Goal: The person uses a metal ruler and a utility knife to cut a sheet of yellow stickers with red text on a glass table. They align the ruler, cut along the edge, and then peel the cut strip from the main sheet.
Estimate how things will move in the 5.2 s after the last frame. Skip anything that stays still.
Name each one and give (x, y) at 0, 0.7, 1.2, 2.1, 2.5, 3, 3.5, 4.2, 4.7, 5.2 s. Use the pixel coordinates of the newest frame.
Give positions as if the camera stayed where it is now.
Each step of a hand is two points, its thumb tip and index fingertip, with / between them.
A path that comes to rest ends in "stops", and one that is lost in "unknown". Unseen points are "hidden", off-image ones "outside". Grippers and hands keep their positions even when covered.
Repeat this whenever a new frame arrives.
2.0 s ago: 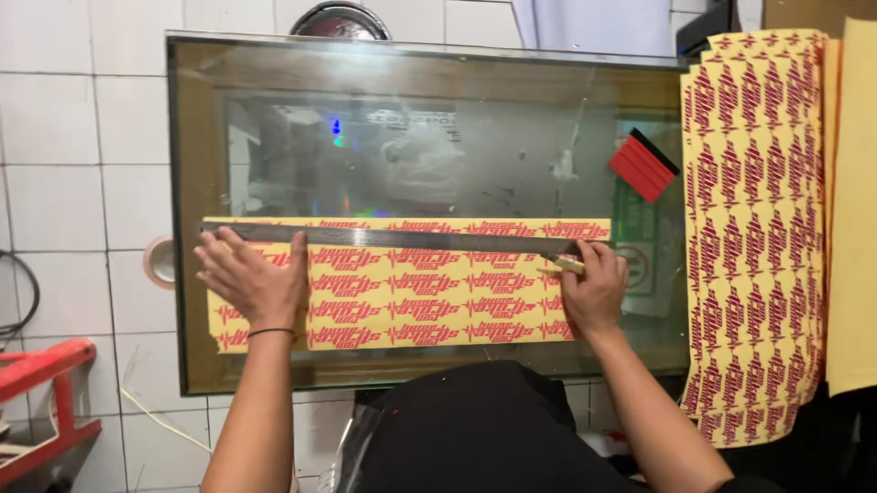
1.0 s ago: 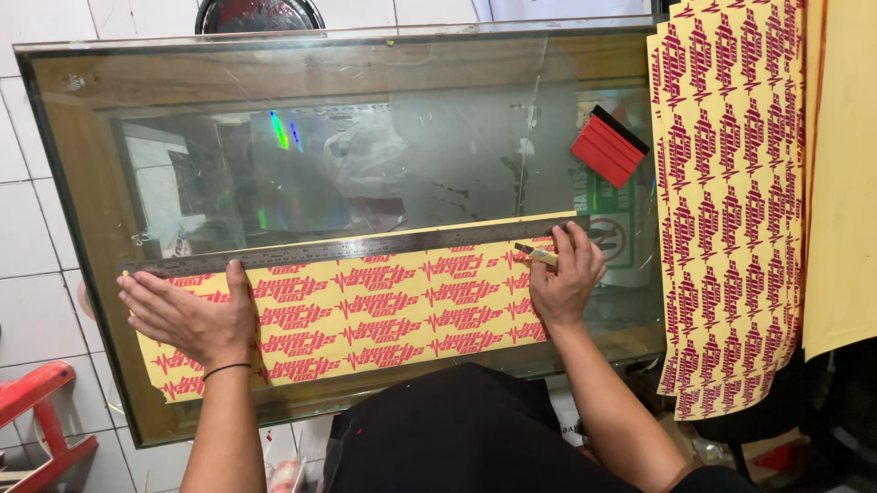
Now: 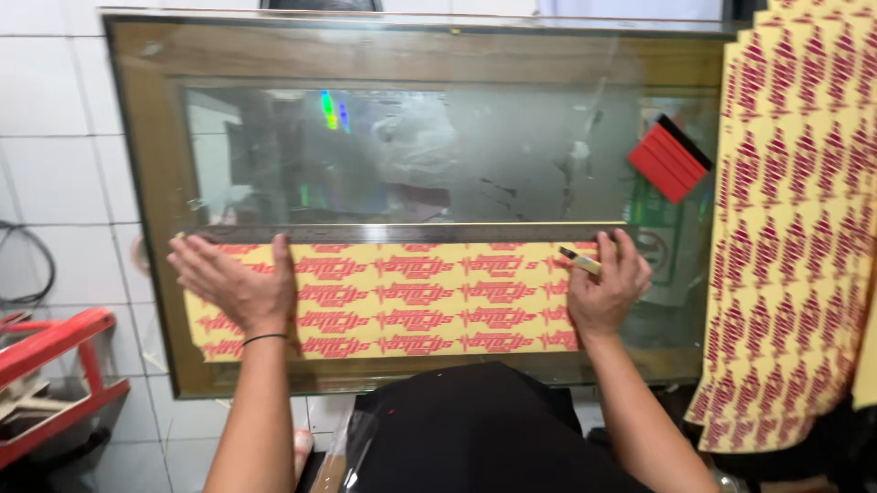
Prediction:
long metal ruler: (404, 234) (402, 237) (401, 236) (400, 239) (399, 238) (399, 238) (399, 234) (400, 236) (394, 234) (385, 237)
yellow utility knife: (582, 260) (585, 261) (584, 261) (585, 263) (583, 261) (587, 265) (587, 263) (587, 263) (586, 262) (603, 244)
left hand: (288, 243)/(193, 243) (267, 249)/(193, 250) (269, 248)/(191, 247) (263, 249)/(188, 249) (262, 248)/(185, 247) (271, 245)/(197, 244) (273, 243)/(198, 243) (272, 246)/(194, 245) (265, 246)/(188, 245) (292, 242)/(186, 246)
right hand: (584, 270)/(601, 242) (589, 271)/(600, 247) (589, 273)/(598, 249) (591, 273)/(598, 250) (589, 272)/(596, 248) (589, 277)/(602, 250) (592, 272)/(604, 242) (587, 275)/(602, 246) (591, 272)/(602, 247) (603, 260)/(611, 238)

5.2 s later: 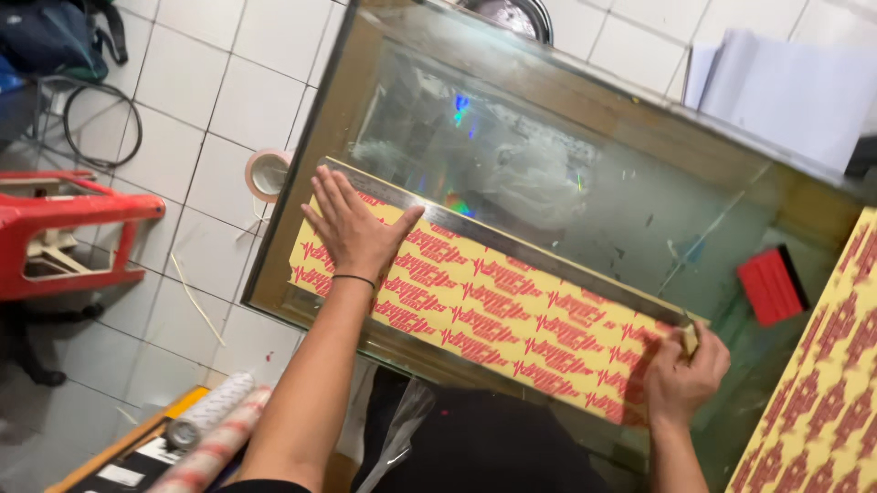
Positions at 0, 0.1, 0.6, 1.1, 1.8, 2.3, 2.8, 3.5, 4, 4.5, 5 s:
long metal ruler: (500, 244) (487, 236) (503, 227) (501, 226) (478, 214) (492, 216) (486, 219) (484, 223) (528, 241) stops
yellow utility knife: (688, 333) (671, 306) (363, 158) (350, 161) (439, 204) (484, 213) (479, 216) (616, 277) stops
left hand: (424, 214)/(333, 179) (422, 217)/(330, 180) (388, 227)/(337, 179) (406, 210)/(341, 176) (433, 209)/(340, 173) (495, 249)/(439, 223) (537, 270)/(456, 230) (557, 286)/(479, 250) (644, 317)/(568, 276) (650, 314)/(566, 272) (651, 313)/(566, 272)
right hand: (682, 348)/(698, 331) (667, 313)/(674, 292) (379, 175)/(386, 177) (370, 173)/(384, 179) (458, 224)/(474, 224) (514, 231)/(518, 229) (507, 236)/(506, 229) (639, 301)/(640, 294) (643, 287)/(642, 289) (644, 287)/(643, 292) (645, 285)/(649, 293)

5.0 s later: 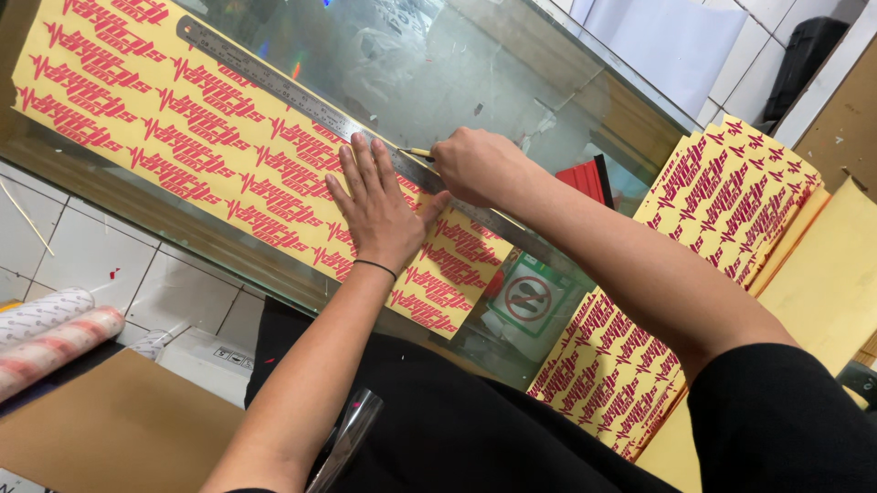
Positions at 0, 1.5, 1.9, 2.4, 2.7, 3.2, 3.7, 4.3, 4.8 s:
long metal ruler: (384, 151) (377, 168) (376, 182) (392, 187) (392, 187) (425, 229) (430, 228) (411, 217) (467, 134)
yellow utility knife: (421, 153) (489, 183) (459, 169) (437, 111) (447, 143) (366, 176) (380, 189) (381, 201) (461, 215)
yellow sticker sheet with red text: (281, 155) (281, 155) (281, 155) (281, 155) (281, 155) (281, 155) (281, 155) (283, 171) (302, 170)
thin yellow paper strip: hidden (454, 185) (427, 168) (383, 141) (141, 99) outside hidden hidden hidden
left hand: (455, 203)/(379, 151) (432, 230)/(361, 173) (406, 253)/(345, 189) (381, 151)/(378, 112) (212, 29)/(208, 19) outside outside (67, 189)/(73, 175) (267, 211)/(298, 164)
right hand: (450, 169)/(459, 183) (487, 220)/(500, 201) (474, 204)/(486, 197) (400, 157)/(401, 148) (413, 167)/(429, 167) (350, 208)/(373, 201) (361, 225)/(384, 208) (369, 234)/(389, 236) (420, 259)/(453, 229)

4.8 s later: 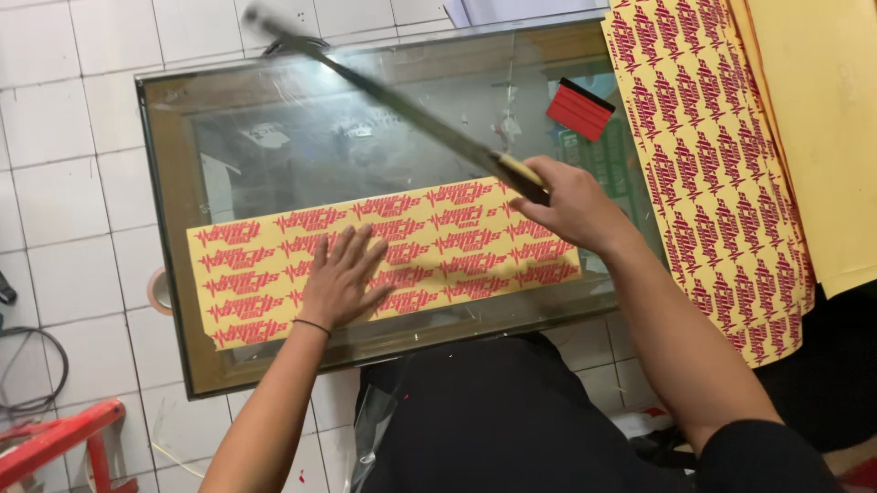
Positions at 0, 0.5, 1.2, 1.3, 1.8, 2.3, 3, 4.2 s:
long metal ruler: (466, 148) (562, 201) (517, 194) (499, 189) (500, 167) (384, 193) (375, 215) (355, 221)
yellow utility knife: (518, 170) (592, 214) (537, 210) (523, 213) (512, 180) (366, 197) (484, 228) (491, 230)
yellow sticker sheet with red text: (386, 260) (394, 255) (216, 128) (195, 135) (355, 226) (376, 247) (363, 249) (354, 251)
left hand: (393, 293)/(387, 250) (410, 259)/(372, 212) (160, 142)/(172, 163) (180, 175)/(186, 185) (357, 286)/(365, 288) (325, 298)/(322, 303) (239, 185)/(180, 177) (253, 180)/(176, 170)
right hand: (518, 217)/(520, 184) (566, 244)/(580, 230) (516, 236)/(533, 224) (502, 239)/(518, 223) (503, 218)/(514, 193) (389, 225)/(389, 203) (503, 241)/(489, 215) (506, 224)/(503, 206)

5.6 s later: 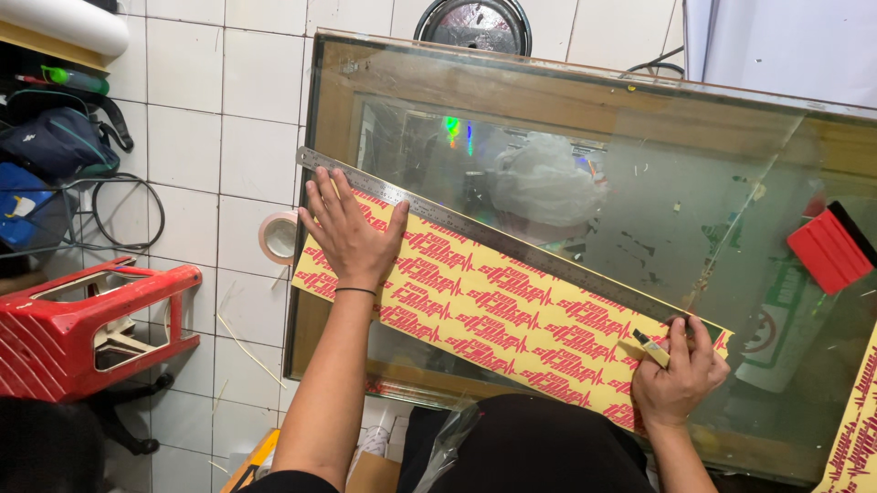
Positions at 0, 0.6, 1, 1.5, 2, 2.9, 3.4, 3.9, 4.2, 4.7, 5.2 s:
long metal ruler: (500, 241) (488, 230) (476, 222) (480, 221) (496, 223) (512, 236) (520, 248) (544, 253) (543, 258) (540, 259) (549, 262)
yellow utility knife: (652, 349) (581, 215) (351, 155) (391, 186) (491, 227) (519, 241) (585, 261) (584, 261) (582, 260) (585, 264) (633, 290)
left hand: (405, 209)/(336, 177) (412, 212)/(336, 177) (414, 216)/(336, 179) (418, 205)/(339, 171) (420, 206)/(341, 176) (548, 263)/(458, 227) (606, 300)/(521, 263) (652, 322)/(555, 271) (654, 319)/(553, 269) (655, 317)/(552, 269) (643, 312)/(555, 268)
right hand: (672, 356)/(675, 329) (560, 250)/(581, 207) (375, 174)/(381, 169) (413, 203)/(420, 196) (516, 247)/(528, 245) (543, 266)/(555, 258) (618, 287)/(614, 280) (617, 274)/(619, 275) (619, 275)/(615, 270) (619, 281)/(614, 278) (667, 315)/(653, 301)

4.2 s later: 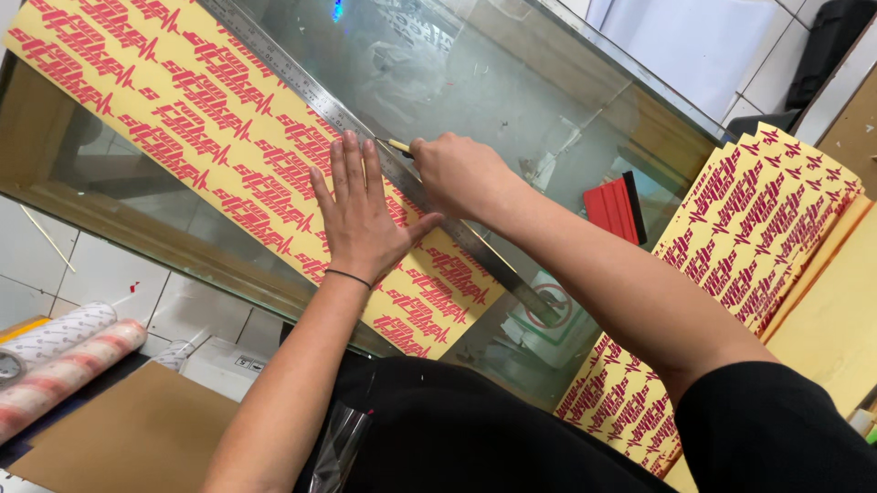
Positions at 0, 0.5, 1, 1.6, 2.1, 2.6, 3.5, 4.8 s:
long metal ruler: (377, 153) (373, 153) (383, 161) (391, 163) (362, 154) (363, 186) (354, 172) (354, 172)
yellow utility knife: (399, 145) (399, 149) (444, 199) (501, 253) (532, 240) (438, 171) (450, 133) (483, 106)
thin clear film strip: hidden hidden hidden hidden hidden hidden (386, 12) (381, 43)
left hand: (450, 229)/(371, 151) (450, 227)/(370, 151) (444, 222)/(373, 151) (446, 225)/(374, 152) (437, 240)/(364, 165) (417, 260)/(347, 183) (363, 137)/(374, 34) (373, 50)/(372, 55)
right hand: (428, 171)/(432, 173) (425, 174)/(428, 179) (464, 232)/(460, 219) (523, 287)/(515, 265) (539, 269)/(543, 251) (449, 205)/(461, 201) (421, 164)/(441, 172) (455, 122)/(462, 122)

